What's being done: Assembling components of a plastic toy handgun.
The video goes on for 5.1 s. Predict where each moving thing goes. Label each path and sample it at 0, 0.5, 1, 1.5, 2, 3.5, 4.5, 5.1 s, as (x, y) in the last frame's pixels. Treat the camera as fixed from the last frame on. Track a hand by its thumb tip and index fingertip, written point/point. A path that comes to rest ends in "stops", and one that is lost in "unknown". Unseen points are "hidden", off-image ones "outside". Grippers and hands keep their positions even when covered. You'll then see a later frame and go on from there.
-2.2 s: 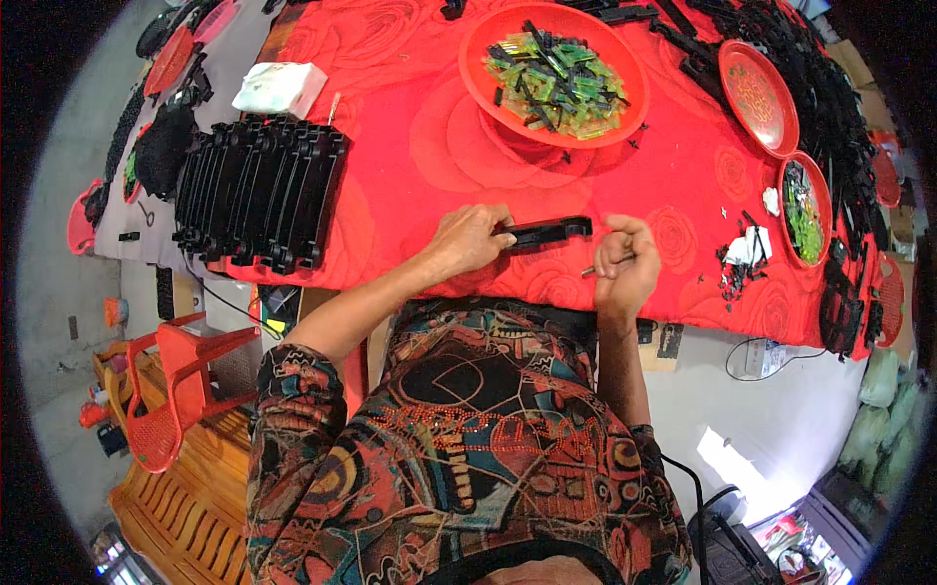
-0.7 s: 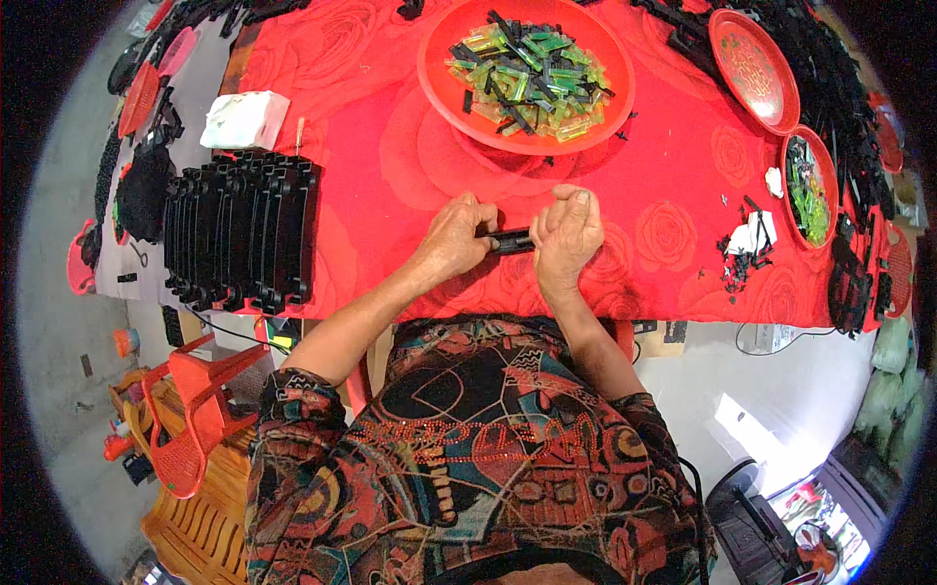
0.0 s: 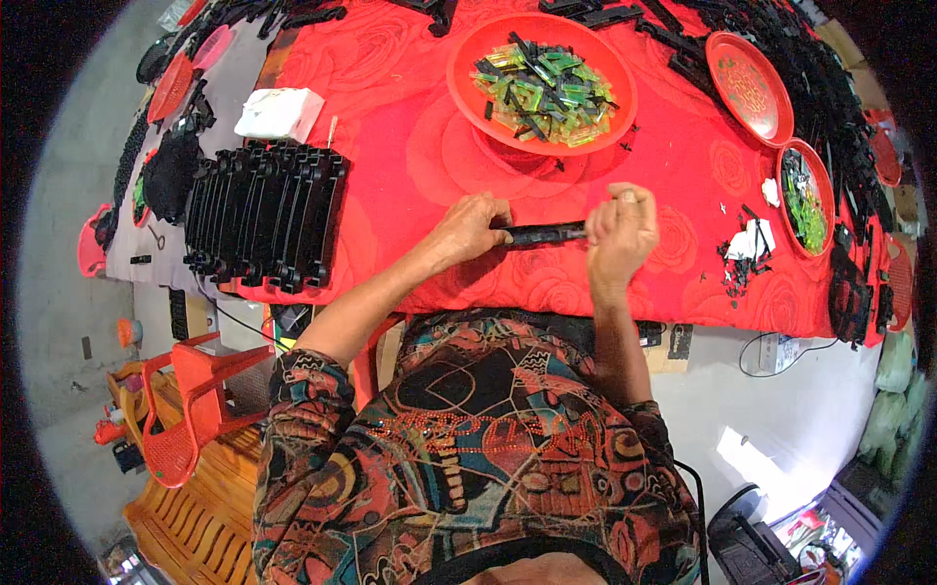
black plastic toy gun slide: (520, 235) (510, 237) (506, 238) (454, 233) (506, 262) (504, 257) (500, 256) (457, 251)
thin metal hand tool: (581, 234) hidden hidden hidden (595, 283) (544, 257) (539, 253) (596, 242)
left hand: (504, 240)/(502, 225) (464, 241)/(455, 224) (450, 235)/(445, 213) (479, 246)/(429, 214) (489, 268)/(507, 247) (491, 267)/(503, 257) (493, 263)/(502, 255) (445, 273)/(447, 256)
right hand: (632, 192)/(615, 191) (572, 247)/(582, 216) (565, 259)/(577, 240) (476, 316)/(489, 305) (646, 240)/(630, 219) (594, 221)/(574, 221) (598, 210)/(568, 215) (653, 211)/(639, 205)

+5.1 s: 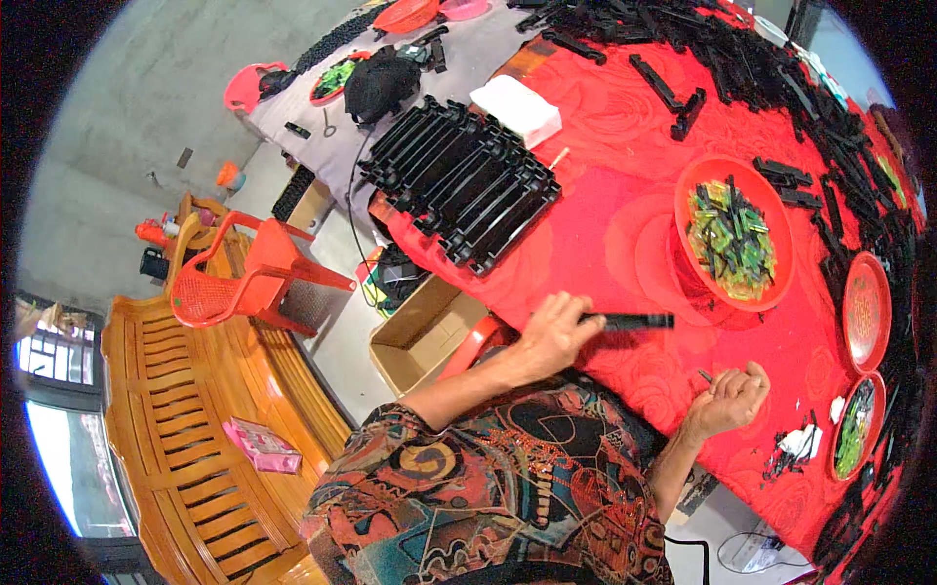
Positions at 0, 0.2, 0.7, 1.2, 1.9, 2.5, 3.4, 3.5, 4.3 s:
black plastic toy gun slide: (608, 322) (531, 218) (478, 192) hidden hidden hidden hidden hidden hidden
thin metal hand tool: (707, 377) (686, 373) hidden hidden hidden hidden hidden hidden hidden
left hand: (587, 332)/(598, 320) (515, 237)/(519, 226) (470, 205)/(466, 196) (463, 201)/(451, 182) (609, 321)/(609, 313) (614, 320)/(608, 319) (662, 194)/(657, 195) (661, 198)/(655, 198) (667, 210)/(664, 209)
right hand: (758, 377)/(752, 367) (722, 348)/(716, 345) (706, 343)/(703, 340) unknown

